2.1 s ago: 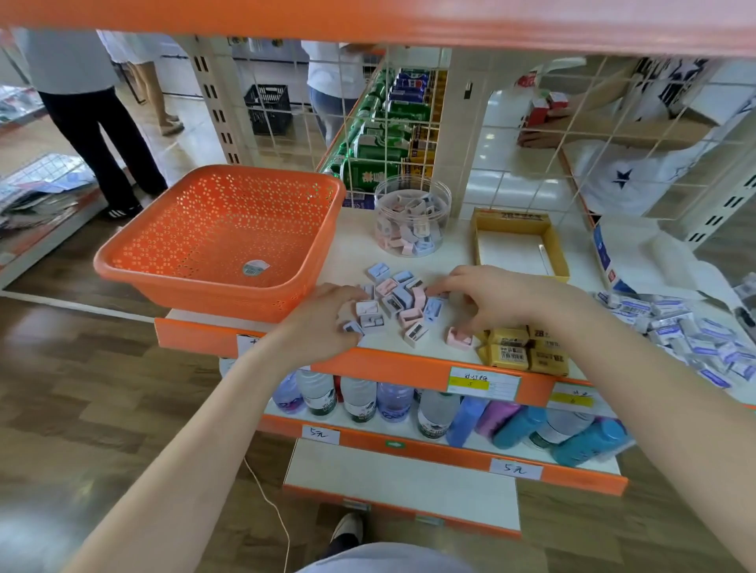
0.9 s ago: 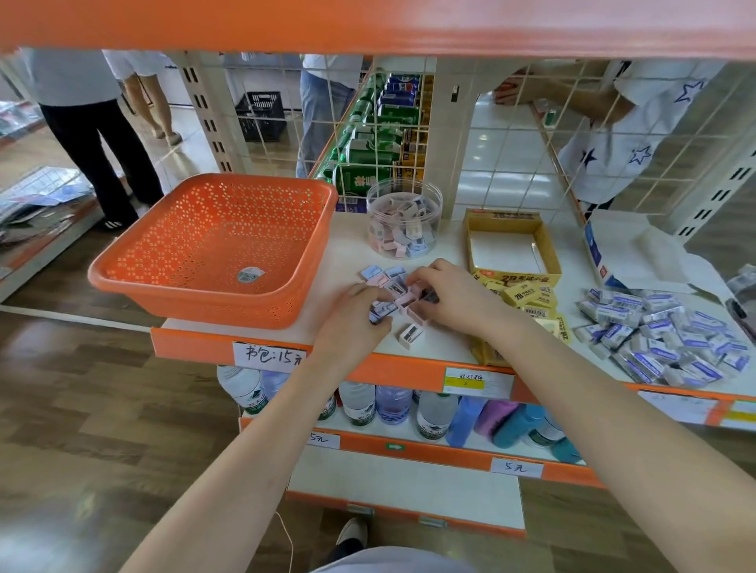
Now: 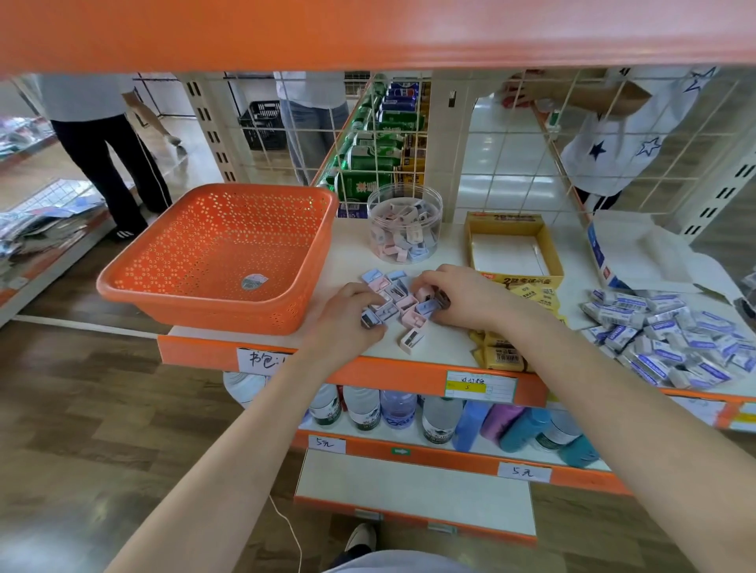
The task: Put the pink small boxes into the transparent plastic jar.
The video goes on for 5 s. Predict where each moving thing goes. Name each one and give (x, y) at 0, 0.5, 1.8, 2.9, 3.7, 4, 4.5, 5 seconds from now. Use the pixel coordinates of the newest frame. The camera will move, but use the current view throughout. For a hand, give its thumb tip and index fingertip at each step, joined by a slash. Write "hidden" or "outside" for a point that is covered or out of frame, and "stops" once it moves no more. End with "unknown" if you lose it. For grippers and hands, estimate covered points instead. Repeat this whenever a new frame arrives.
bunch of small pink and blue boxes: (378, 314) (378, 317) (365, 328) (382, 213) hidden hidden hidden hidden
bunch of small pink and blue boxes: (428, 302) (432, 307) (424, 311) (437, 206) hidden hidden hidden hidden
bunch of small pink and blue boxes: hidden hidden hidden (378, 285) (378, 285) (378, 280) (363, 299) (364, 305)
bunch of small pink and blue boxes: hidden hidden hidden (407, 283) (407, 283) (404, 287) (407, 297) (404, 301)
left hand: (385, 322)/(383, 297) (383, 324)/(382, 304) (366, 334)/(370, 310) (389, 215)/(384, 206) (387, 266)/(390, 243) (385, 294)/(385, 270) (379, 314)/(370, 279) (381, 323)/(376, 284)
right hand: (432, 313)/(409, 289) (430, 318)/(417, 311) (423, 323)/(411, 310) (426, 216)/(421, 196) (422, 250)/(411, 242) (397, 307)/(385, 270) (402, 310)/(393, 278) (403, 317)/(385, 277)

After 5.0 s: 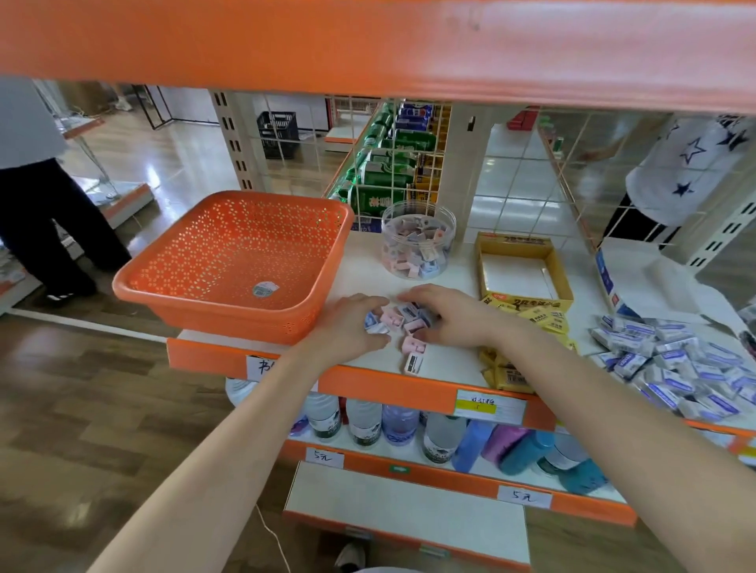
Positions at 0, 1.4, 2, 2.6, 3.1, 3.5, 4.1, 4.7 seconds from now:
bunch of small pink and blue boxes: (380, 319) (368, 329) (387, 323) (391, 319) (373, 296) (360, 296) (375, 288) (407, 214)
bunch of small pink and blue boxes: (416, 317) (412, 319) (426, 310) (435, 311) (407, 302) (387, 300) (408, 301) (447, 217)
left hand: (391, 337)/(388, 298) (377, 342)/(382, 306) (396, 330)/(405, 306) (402, 329)/(404, 311) (374, 306)/(370, 290) (365, 307)/(358, 292) (377, 299)/(371, 286) (403, 230)/(401, 215)
right hand: (413, 333)/(397, 292) (409, 333)/(389, 303) (415, 324)/(405, 297) (419, 323)/(405, 288) (399, 313)/(385, 292) (379, 318)/(372, 301) (408, 316)/(388, 299) (442, 225)/(432, 204)

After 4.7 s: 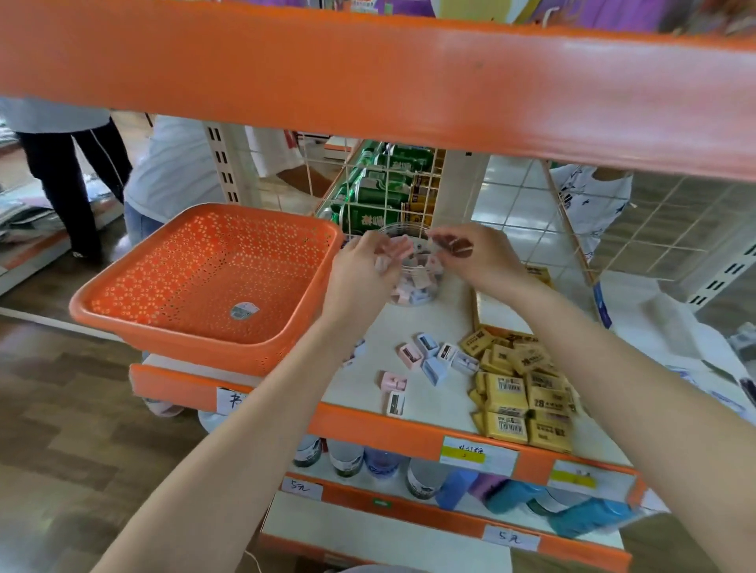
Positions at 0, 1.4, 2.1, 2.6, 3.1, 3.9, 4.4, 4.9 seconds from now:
bunch of small pink and blue boxes: hidden (387, 353) (375, 352) (374, 353) (374, 363) (396, 285) (393, 237) (396, 238)
bunch of small pink and blue boxes: (439, 359) (431, 360) (417, 373) (414, 362) (418, 362) (437, 278) (442, 239) hidden
left hand: (393, 257)/(391, 241) (402, 374)/(391, 326) (388, 370)/(380, 329) (370, 368)/(375, 325) (385, 376)/(382, 343) (408, 298)/(404, 275) (404, 253)/(404, 233) (394, 247)/(404, 217)
right hand: (434, 254)/(425, 230) (446, 366)/(411, 328) (419, 394)/(394, 338) (406, 377)/(409, 343) (409, 371)/(398, 342) (428, 282)/(420, 269) (433, 246)/(432, 227) (438, 245)/(430, 238)

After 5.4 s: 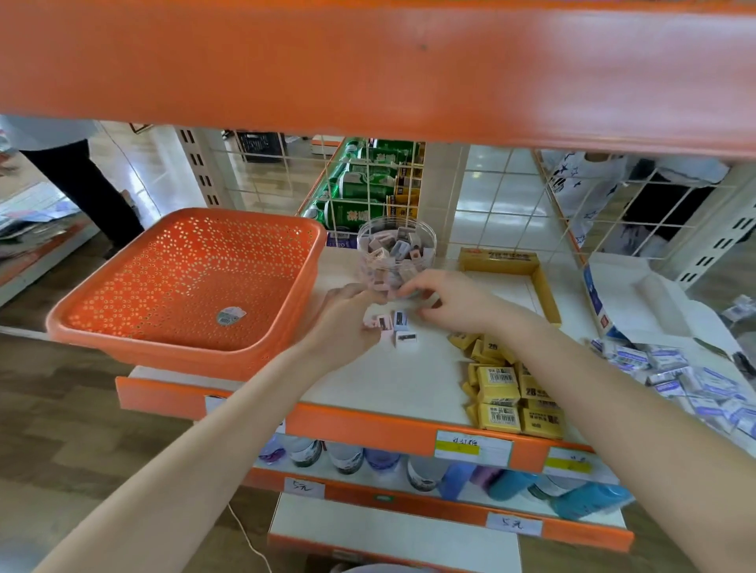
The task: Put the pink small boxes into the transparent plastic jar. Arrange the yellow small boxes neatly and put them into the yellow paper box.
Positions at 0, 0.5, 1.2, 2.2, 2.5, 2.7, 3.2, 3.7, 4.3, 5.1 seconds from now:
transparent plastic jar: (396, 255) (396, 255) (396, 255) (396, 255) (396, 255) (396, 255) (398, 258) (396, 258) (371, 269) (367, 274)
bunch of small pink and blue boxes: (372, 321) (372, 332) (378, 334) (356, 320) (367, 268) (386, 234) hidden hidden hidden hidden
bunch of small pink and blue boxes: (400, 327) (402, 333) (405, 336) (406, 324) (428, 266) (427, 231) (416, 210) hidden hidden hidden
left hand: (375, 327)/(385, 298) (372, 339)/(379, 306) (374, 340)/(384, 314) (359, 325)/(360, 305) (375, 270)/(374, 250) (393, 232)/(392, 216) (403, 262)/(371, 224) (399, 272)/(356, 234) (378, 286)/(344, 247) (366, 329)/(346, 285)
right hand: (414, 312)/(395, 293) (401, 348)/(382, 315) (399, 352)/(394, 301) (400, 346)/(386, 319) (421, 284)/(412, 255) (420, 248)/(418, 218) (407, 225)/(413, 198) (421, 241)/(425, 218) (390, 257)/(403, 230) (390, 278)/(404, 263)

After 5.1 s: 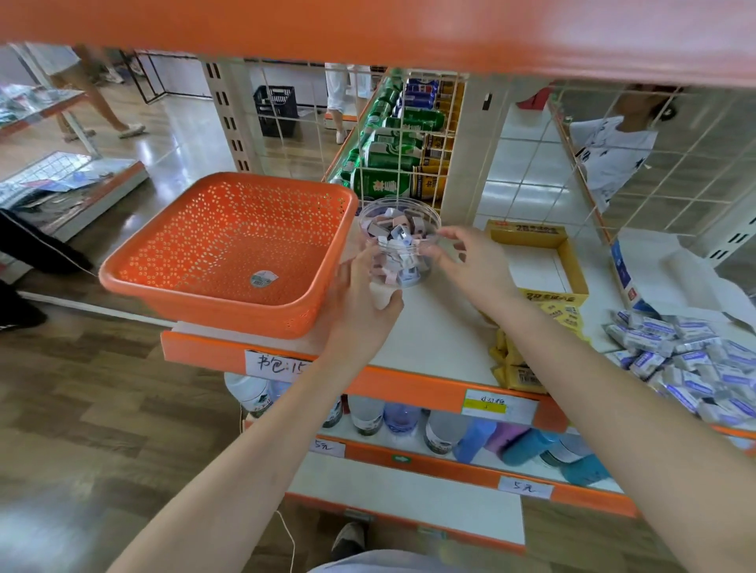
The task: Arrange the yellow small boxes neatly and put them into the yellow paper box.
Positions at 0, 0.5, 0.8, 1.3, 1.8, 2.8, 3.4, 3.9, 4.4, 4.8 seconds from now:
small yellow box: hidden hidden hidden (519, 312) (518, 297) (514, 250) (498, 256) (496, 250) stops
small yellow box: hidden hidden hidden (548, 316) (561, 302) (557, 249) (543, 266) (525, 251) (519, 251) (519, 249)
left hand: (397, 294)/(378, 249) (475, 317)/(475, 281) (524, 335)/(528, 291) (530, 323)/(534, 298) (516, 305)/(517, 285) (515, 253)/(513, 237) (496, 259)/(496, 245) (485, 247)/(487, 237) stops
right hand: (423, 244)/(434, 230) (523, 269)/(521, 259) (554, 297)/(550, 283) (557, 323)/(538, 294) (543, 308)/(545, 272) (559, 255)/(555, 242) (543, 264)/(541, 262) (528, 250)/(524, 236) (525, 249)/(526, 237) (537, 245)/(526, 236)

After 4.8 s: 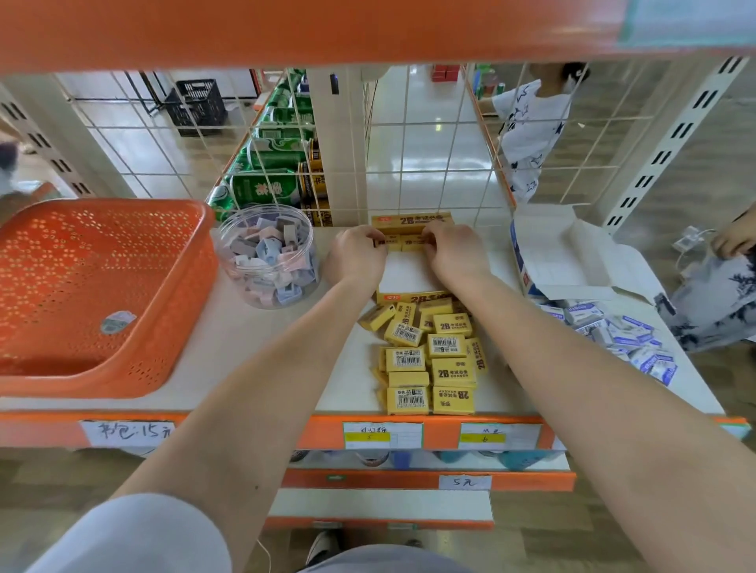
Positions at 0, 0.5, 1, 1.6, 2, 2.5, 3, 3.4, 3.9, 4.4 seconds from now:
small yellow box: (452, 324) (452, 324) (452, 324) (452, 324) (450, 326) (456, 309) (456, 315) (452, 309) (443, 254) (438, 243)
small yellow box: (404, 333) (404, 333) (404, 333) (404, 333) (400, 332) (411, 325) (405, 319) (394, 301) (394, 265) (394, 268)
left hand: (380, 242)/(385, 238) (377, 251)/(375, 232) (398, 279)/(400, 266) (376, 332)/(404, 317) (391, 337)/(409, 314) (417, 337)/(421, 313) (401, 343)/(418, 318) (392, 317)/(406, 290) (393, 270)/(398, 244) (385, 269)/(395, 250)
right hand: (433, 236)/(424, 227) (425, 246)/(419, 248) (443, 273)/(425, 271) (455, 339)/(428, 317) (453, 339)/(424, 315) (458, 319)/(437, 304) (456, 325)/(434, 306) (454, 315)/(437, 301) (448, 265)/(439, 241) (449, 237)/(440, 233)

